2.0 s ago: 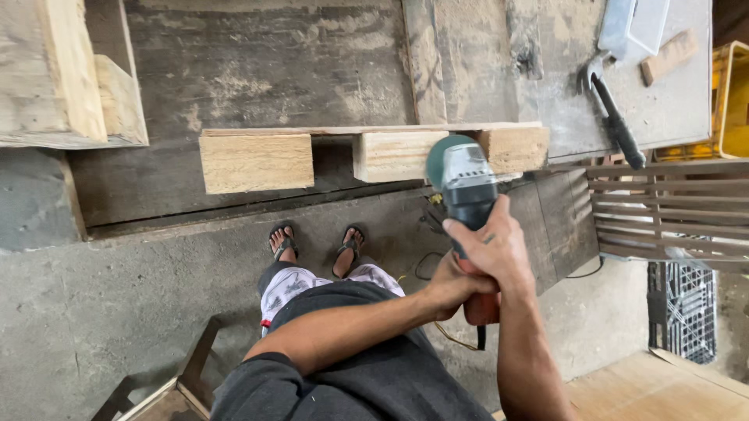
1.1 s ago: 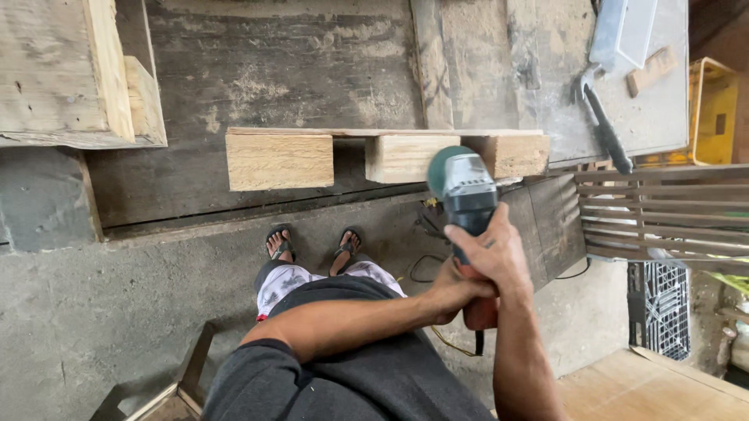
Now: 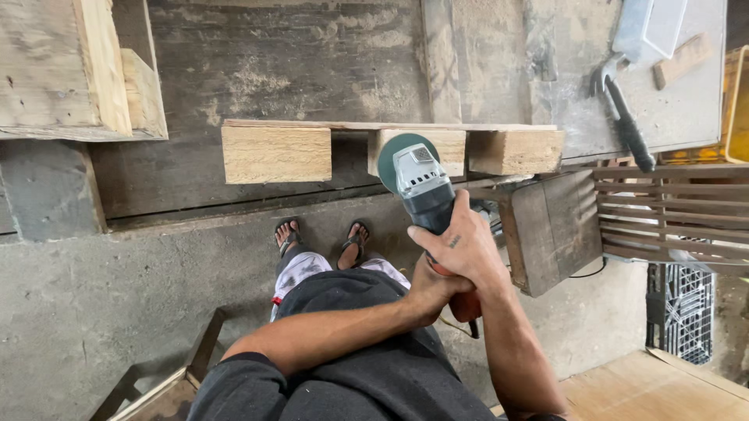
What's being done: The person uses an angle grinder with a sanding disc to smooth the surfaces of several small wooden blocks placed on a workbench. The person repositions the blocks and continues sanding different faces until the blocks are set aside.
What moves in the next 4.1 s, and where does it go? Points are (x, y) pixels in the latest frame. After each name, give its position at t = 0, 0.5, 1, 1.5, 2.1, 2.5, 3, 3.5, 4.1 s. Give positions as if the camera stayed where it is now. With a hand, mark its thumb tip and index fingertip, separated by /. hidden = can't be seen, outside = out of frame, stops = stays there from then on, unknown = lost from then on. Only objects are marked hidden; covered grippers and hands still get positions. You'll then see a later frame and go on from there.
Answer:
angle grinder: (432, 210) (438, 203) (435, 198) (448, 191) (429, 198) (497, 217) (489, 209) (494, 207) (495, 180)
left hand: (472, 285)/(470, 256) (480, 276)/(478, 249) (475, 268)/(473, 243) (482, 262)/(481, 237) (469, 269)/(467, 243) (515, 294)/(513, 264) (536, 277)/(518, 248) (545, 265)/(532, 238) (543, 242)/(530, 220)
right hand: (417, 235)/(455, 208) (424, 226)/(464, 199) (419, 220)/(456, 194) (431, 209)/(470, 187) (416, 222)/(451, 198) (481, 233)/(511, 214) (478, 231)/(500, 202) (484, 226)/(504, 188) (486, 206)/(504, 173)

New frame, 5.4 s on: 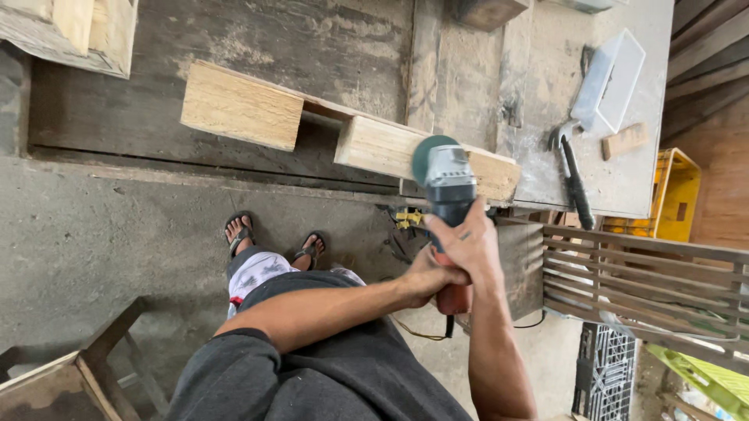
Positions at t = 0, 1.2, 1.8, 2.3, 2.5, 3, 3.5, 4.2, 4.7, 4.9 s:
angle grinder: (451, 207) (401, 215) (379, 198) (462, 234) (439, 230) (348, 195) (296, 190) (314, 129) (268, 99) (316, 123)
wooden slat with three blocks: (374, 144) (374, 144) (374, 144) (374, 144) (374, 144) (388, 145) (385, 133) (393, 133) stops
left hand: (468, 281)/(468, 252) (422, 290)/(425, 265) (401, 277)/(406, 254) (455, 308)/(459, 283) (441, 305)/(443, 273) (361, 280)/(366, 244) (316, 282)/(319, 238) (328, 216)/(337, 196) (290, 190)/(300, 174) (326, 209)/(335, 192)
right hand: (428, 220)/(472, 206) (378, 227)/(421, 211) (359, 213)/(402, 199) (442, 239)/(474, 240) (418, 239)/(454, 233) (319, 212)/(367, 199) (262, 209)/(316, 196) (289, 144)/(343, 136) (238, 116)/(304, 107) (282, 132)/(339, 131)

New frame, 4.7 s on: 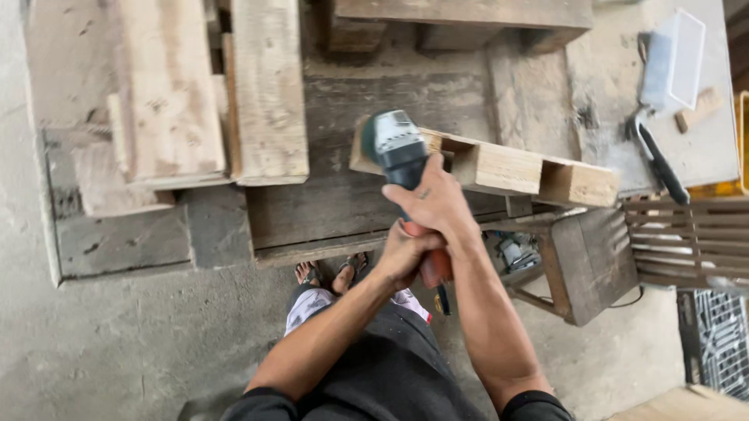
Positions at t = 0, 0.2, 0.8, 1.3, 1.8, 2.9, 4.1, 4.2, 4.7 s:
angle grinder: (407, 172) (447, 181) (457, 176) (427, 169) (429, 173) (414, 178) (393, 204) (394, 214) (378, 180)
left hand: (443, 241)/(443, 225) (474, 249)/(473, 233) (493, 241)/(488, 223) (472, 230)/(469, 215) (465, 241)/(463, 224) (455, 245)/(455, 228) (424, 279)/(427, 260) (420, 284)/(419, 257) (396, 256)/(400, 234)
right hand: (390, 191)/(430, 169) (426, 196)/(461, 181) (442, 196)/(476, 175) (414, 191)/(446, 168) (410, 190)/(450, 172) (401, 197)/(439, 180) (378, 224)/(416, 209) (375, 230)/(411, 214) (361, 194)/(397, 182)

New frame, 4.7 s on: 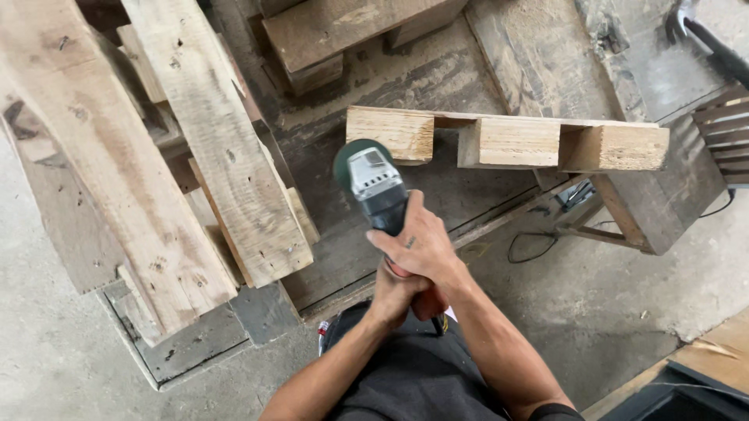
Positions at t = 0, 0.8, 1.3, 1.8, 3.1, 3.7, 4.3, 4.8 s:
angle grinder: (389, 212) (386, 206) (408, 200) (432, 201) (478, 172) (484, 171) (479, 149) (487, 175)
wooden slat with three blocks: (511, 140) (511, 140) (511, 140) (511, 140) (519, 137) (519, 136) stops
left hand: (428, 282)/(427, 254) (433, 275)/(429, 253) (451, 271)/(445, 249) (468, 274)/(462, 253) (526, 233)/(517, 214) (533, 224)/(519, 203) (532, 206)/(521, 189) (538, 231)/(528, 212)
right hand: (375, 236)/(408, 208) (376, 234)/(407, 205) (392, 223)/(426, 197) (415, 221)/(450, 197) (466, 195)/(497, 164) (471, 186)/(493, 155) (467, 170)/(490, 138) (474, 192)/(500, 163)

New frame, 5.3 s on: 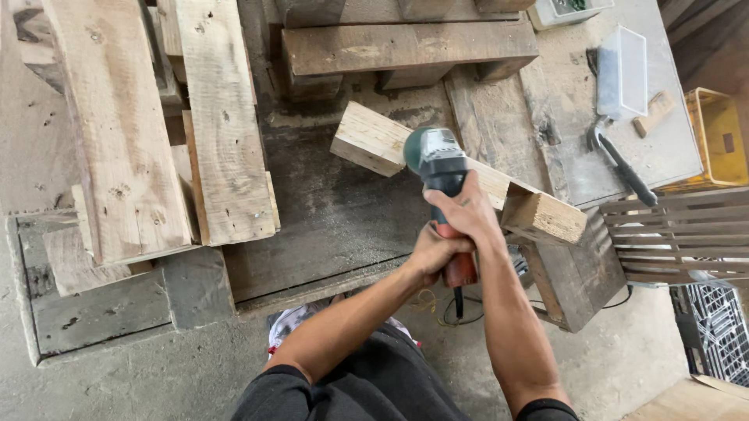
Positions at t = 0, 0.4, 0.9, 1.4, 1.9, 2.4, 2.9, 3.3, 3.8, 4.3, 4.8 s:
angle grinder: (445, 184) (441, 184) (425, 168) (404, 159) (442, 175) (438, 161) (413, 148) (398, 147) (403, 192) (550, 283) (528, 292)
wooden slat with three blocks: (482, 180) (482, 180) (482, 180) (482, 180) (482, 180) (485, 176) (470, 171) (466, 177) stops
left hand: (472, 245)/(470, 228) (471, 243)/(470, 230) (458, 228)/(457, 216) (435, 220)/(436, 208) (469, 234)/(469, 222) (465, 218)/(463, 205) (443, 207)/(442, 195) (433, 203)/(430, 188) (432, 253)/(431, 235) (560, 348)/(553, 317) (541, 363)/(537, 339)
right hand: (429, 198)/(456, 184) (425, 195)/(459, 185) (410, 184)/(445, 166) (387, 174)/(424, 158) (422, 183)/(462, 172) (418, 166)/(457, 159) (393, 160)/(433, 147) (375, 157)/(422, 134) (384, 206)/(424, 182) (537, 294)/(559, 281) (525, 303)/(548, 289)

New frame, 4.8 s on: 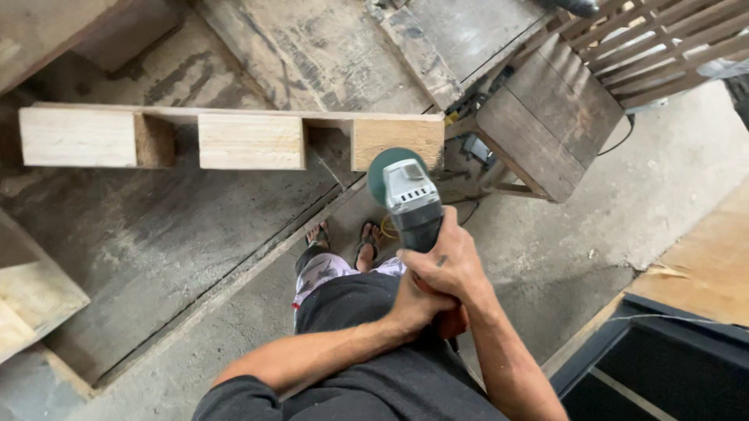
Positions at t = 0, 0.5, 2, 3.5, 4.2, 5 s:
angle grinder: (419, 228) (422, 235) (406, 218) (482, 176) (453, 179) (502, 106)
left hand: (456, 301)/(452, 273) (451, 312)/(448, 283) (436, 298)/(435, 261) (526, 246)/(515, 219) (507, 243)/(496, 220) (565, 154)/(544, 134)
right hand: (404, 252)/(438, 217) (402, 257)/(438, 224) (386, 241)/(424, 209) (468, 198)/(500, 167) (443, 204)/(467, 164) (499, 131)/(515, 90)

